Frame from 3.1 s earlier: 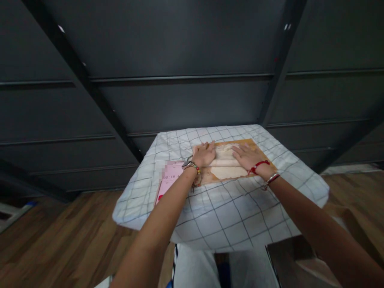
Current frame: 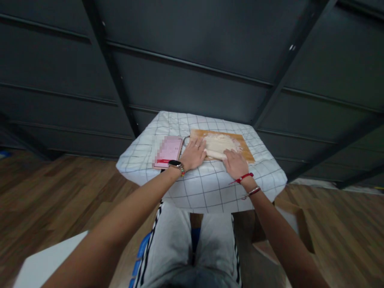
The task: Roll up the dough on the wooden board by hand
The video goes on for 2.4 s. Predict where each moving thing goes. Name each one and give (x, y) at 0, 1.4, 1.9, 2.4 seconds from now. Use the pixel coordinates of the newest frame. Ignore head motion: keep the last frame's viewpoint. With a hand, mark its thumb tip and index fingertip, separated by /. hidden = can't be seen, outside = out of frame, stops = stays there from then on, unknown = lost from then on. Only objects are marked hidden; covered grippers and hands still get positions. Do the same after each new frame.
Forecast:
pale wooden rolling pin: (215, 154) (216, 144) (217, 144) (218, 149)
left hand: (205, 152)/(205, 142) (208, 133)/(209, 127) (207, 136)/(207, 130) (208, 142)/(207, 136)

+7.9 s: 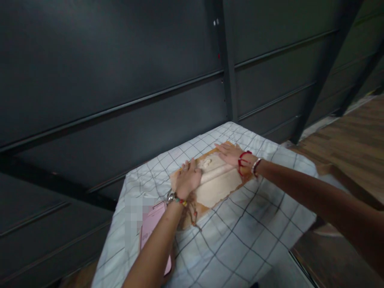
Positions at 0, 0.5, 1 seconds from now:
pale wooden rolling pin: (215, 174) (218, 173) (220, 180)

